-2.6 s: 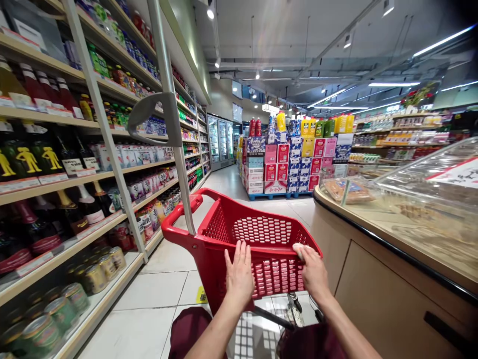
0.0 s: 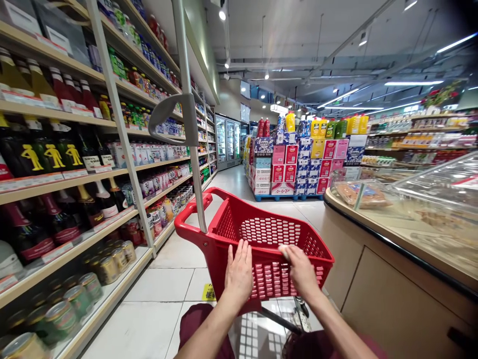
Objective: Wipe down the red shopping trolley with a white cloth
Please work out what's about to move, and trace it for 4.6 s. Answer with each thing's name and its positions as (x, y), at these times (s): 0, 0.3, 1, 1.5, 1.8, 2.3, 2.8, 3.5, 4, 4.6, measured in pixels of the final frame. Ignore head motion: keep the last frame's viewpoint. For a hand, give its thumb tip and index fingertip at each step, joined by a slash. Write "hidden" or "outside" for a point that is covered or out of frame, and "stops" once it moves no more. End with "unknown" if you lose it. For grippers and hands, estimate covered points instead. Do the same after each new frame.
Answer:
white patterned cloth: (284, 249) (305, 252) (252, 245) (207, 203) (201, 235) (192, 201) (188, 162) (190, 186) (195, 209) (205, 240)
left hand: (245, 267)/(249, 246) (245, 269)/(251, 247) (223, 263)/(228, 240) (189, 253)/(187, 230) (186, 258)/(186, 232) (179, 231)/(178, 205) (184, 218)/(176, 195) unknown
right hand: (301, 265)/(286, 248) (311, 265)/(297, 249) (267, 260)/(253, 244) (213, 224)/(203, 209) (207, 248)/(195, 239) (205, 208)/(187, 199) (207, 190)/(185, 181) (204, 201)/(185, 191) (207, 234)/(194, 225) (211, 270)/(201, 261)

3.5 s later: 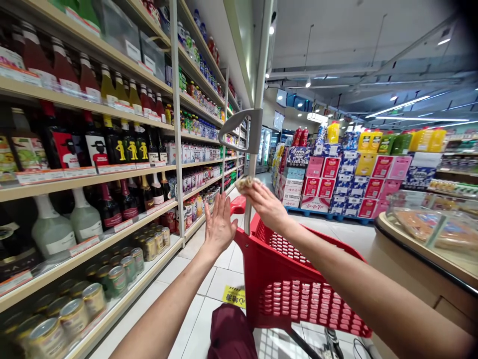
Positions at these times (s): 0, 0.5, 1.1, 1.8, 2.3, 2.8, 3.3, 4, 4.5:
white patterned cloth: (245, 184) (244, 206) (248, 237) (272, 269) (305, 255) (313, 293) (357, 312) (375, 300) (370, 313)
right hand: (256, 200)/(241, 188) (253, 232)/(242, 222) (253, 268)/(243, 256) (280, 286)/(269, 272) (313, 290)/(303, 272) (333, 315)/(315, 297) (374, 327)/(372, 299) (398, 331)/(379, 305) (397, 327)/(372, 302)

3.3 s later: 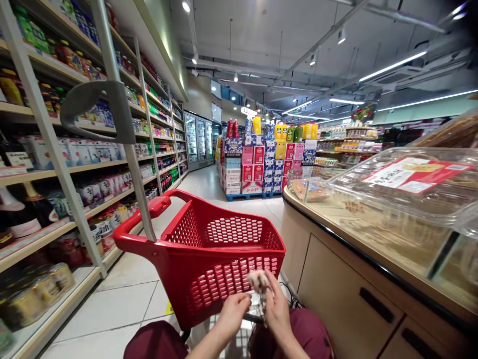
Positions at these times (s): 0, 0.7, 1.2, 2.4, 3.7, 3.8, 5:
white patterned cloth: (258, 282) (274, 264) (265, 280) (276, 293) (271, 262) (260, 279) (223, 318)
left hand: (249, 299)/(253, 296) (247, 290)/(253, 270) (258, 289)/(263, 282) (268, 294)/(267, 292) (236, 294)/(242, 275) (228, 292)/(235, 272) (214, 311)/(220, 315)
right hand: (269, 288)/(267, 267) (286, 281)/(276, 267) (279, 282)/(266, 269) (272, 296)/(269, 283) (273, 280)/(263, 267) (266, 284)/(254, 271) (235, 296)/(238, 308)

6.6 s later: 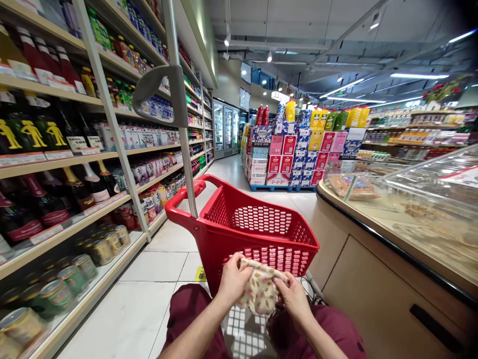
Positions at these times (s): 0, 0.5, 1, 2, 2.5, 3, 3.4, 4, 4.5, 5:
white patterned cloth: (261, 286) (286, 266) (288, 240) (275, 243) (251, 240) (243, 238) (214, 232) (239, 235) (279, 242) (313, 245)
left hand: (247, 269)/(245, 267) (286, 286)/(291, 266) (243, 245)/(248, 229) (245, 248)/(248, 231) (227, 245)/(230, 225) (216, 246)/(220, 224) (193, 243)/(191, 222) (199, 242)/(200, 220) (234, 247)/(238, 227) (249, 251)/(250, 230)
right hand: (272, 276)/(276, 281) (298, 263)/(293, 253) (272, 247)/(264, 232) (278, 242)/(275, 233) (258, 241)/(254, 232) (249, 238)/(246, 231) (217, 231)/(215, 222) (219, 233)/(216, 220) (262, 243)/(256, 231) (294, 244)/(293, 232)

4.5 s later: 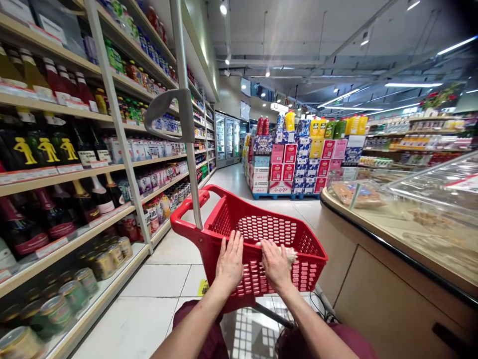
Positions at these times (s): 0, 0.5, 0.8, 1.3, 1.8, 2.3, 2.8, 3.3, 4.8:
white patterned cloth: (286, 254) (323, 258) (305, 255) (286, 254) (297, 259) (298, 258) (299, 257) (292, 257) (256, 254)
left hand: (240, 260)/(244, 239) (255, 264)/(256, 241) (256, 264)/(256, 241) (255, 264)/(256, 242) (255, 265)/(256, 243) (255, 265)/(256, 243) (255, 265)/(257, 243) (249, 262)/(250, 241) (233, 265)/(234, 241)
right hand: (269, 255)/(262, 242) (302, 257)/(300, 244) (291, 259)/(285, 246) (289, 256)/(284, 246) (295, 258)/(291, 247) (295, 259)/(291, 248) (296, 259)/(293, 248) (287, 258)/(284, 247) (259, 256)/(256, 244)

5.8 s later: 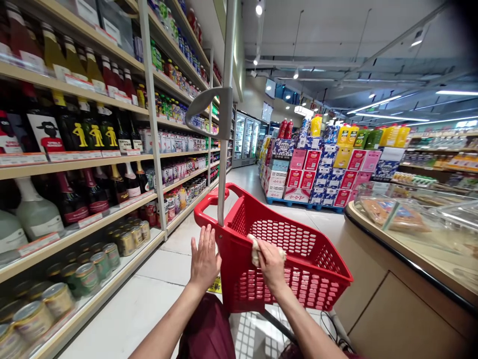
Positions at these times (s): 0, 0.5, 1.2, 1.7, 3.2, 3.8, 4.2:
white patterned cloth: (257, 251) (224, 236) (233, 243) (225, 233) (275, 239) (282, 243) (266, 154)
red shopping trolley: (273, 256) (273, 256) (273, 256) (274, 251) (289, 247) (291, 246) (286, 243)
left hand: (216, 252)/(216, 230) (204, 257)/(204, 234) (207, 252)/(208, 229) (218, 229)/(218, 213) (240, 246)/(246, 224) (235, 242)/(241, 221) (232, 246)/(239, 221)
right hand: (260, 251)/(256, 239) (227, 240)/(224, 237) (232, 246)/(224, 239) (232, 224)/(231, 216) (257, 235)/(253, 225) (267, 239)/(263, 228) (258, 181)/(250, 167)

